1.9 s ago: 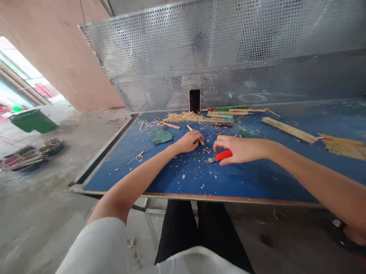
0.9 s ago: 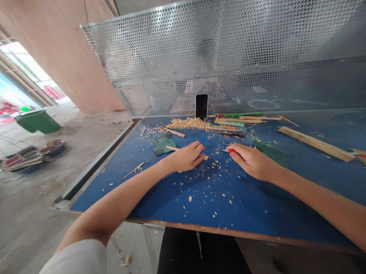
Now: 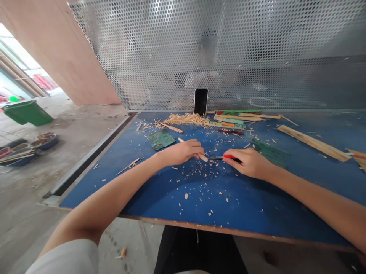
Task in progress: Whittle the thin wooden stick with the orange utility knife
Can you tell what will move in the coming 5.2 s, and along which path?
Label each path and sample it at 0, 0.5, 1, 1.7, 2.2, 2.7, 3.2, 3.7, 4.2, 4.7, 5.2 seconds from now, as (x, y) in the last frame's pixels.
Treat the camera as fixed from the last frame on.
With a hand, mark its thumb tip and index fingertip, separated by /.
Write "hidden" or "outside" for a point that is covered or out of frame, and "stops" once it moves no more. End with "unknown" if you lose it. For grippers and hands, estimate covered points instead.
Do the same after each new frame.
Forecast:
orange utility knife: (226, 157) (221, 164) (218, 167) (217, 166) (217, 166) (216, 168) stops
thin wooden stick: (194, 150) (195, 152) (199, 155) (199, 158) (200, 160) stops
left hand: (200, 154)/(204, 159) (199, 160)/(202, 165) (202, 161)/(205, 166) (203, 152)/(205, 144) (201, 151)/(203, 142) (201, 151)/(203, 141) (200, 151)/(202, 144) (201, 152)/(204, 144) (202, 153)/(202, 151) (200, 151)/(202, 141) (200, 152)/(203, 144)
right hand: (225, 161)/(223, 159) (223, 167)/(216, 163) (222, 170)/(217, 168) (222, 170)/(216, 169) (223, 170)/(218, 167) (225, 171)/(217, 170) (225, 170)/(219, 170) (226, 171)/(217, 170) (223, 173)/(217, 169) (224, 169)/(215, 168) (223, 172)/(215, 169)

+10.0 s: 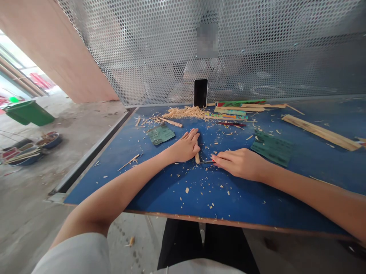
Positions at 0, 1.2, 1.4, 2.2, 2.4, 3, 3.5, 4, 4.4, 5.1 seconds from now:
left hand: (197, 145)/(199, 136) (201, 148)/(204, 134) (201, 148)/(208, 135) (202, 149)/(208, 139) stops
right hand: (222, 163)/(214, 161) (214, 165)/(214, 160) (214, 165)/(215, 160) (215, 165)/(215, 160) (215, 165)/(215, 160) (214, 165)/(217, 161) (213, 166)/(219, 165) (214, 166)/(222, 164) (211, 166)/(222, 164) (211, 166)/(221, 165)

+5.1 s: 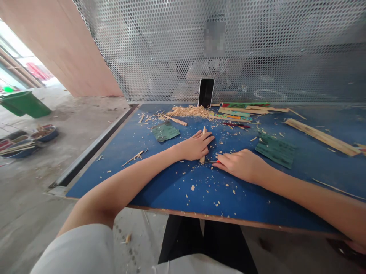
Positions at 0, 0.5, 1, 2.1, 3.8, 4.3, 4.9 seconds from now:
orange utility knife: (218, 162) (217, 162) (217, 162) (227, 154) (229, 157) stops
thin wooden stick: (203, 147) (204, 147) hidden (201, 143) (191, 134) stops
right hand: (216, 165)/(226, 164) (215, 165)/(223, 164) (214, 165)/(223, 163) (223, 156)/(229, 155) unknown

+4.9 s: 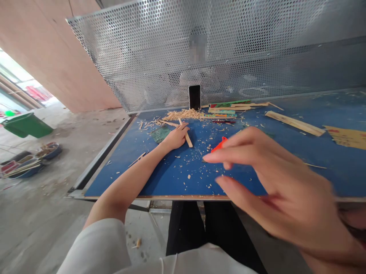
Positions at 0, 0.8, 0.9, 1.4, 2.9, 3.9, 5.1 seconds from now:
thin wooden stick: (186, 134) (186, 134) (187, 134) (191, 136) (191, 134) (192, 139) (195, 141)
left hand: (183, 136)/(190, 129) (185, 135)/(191, 126) (185, 135)/(191, 129) (189, 135)/(195, 132) (190, 135)/(194, 134) (193, 138)/(196, 142) (199, 144)/(203, 142)
right hand: (226, 191)/(212, 173) (214, 157)/(213, 154) (213, 153)/(213, 152) (214, 143)/(215, 147) stops

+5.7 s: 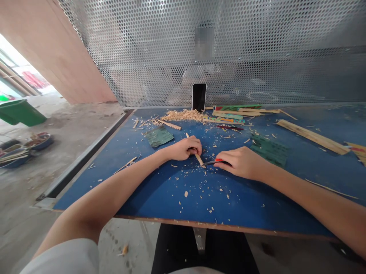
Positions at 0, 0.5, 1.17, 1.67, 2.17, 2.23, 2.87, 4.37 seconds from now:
orange utility knife: (219, 161) (218, 162) (217, 163) (215, 163) (213, 165) (213, 165) (212, 165) (211, 162)
left hand: (195, 149)/(198, 158) (201, 154)/(196, 158) (199, 156)/(211, 151) (202, 155)/(214, 150) (200, 155)/(213, 151) stops

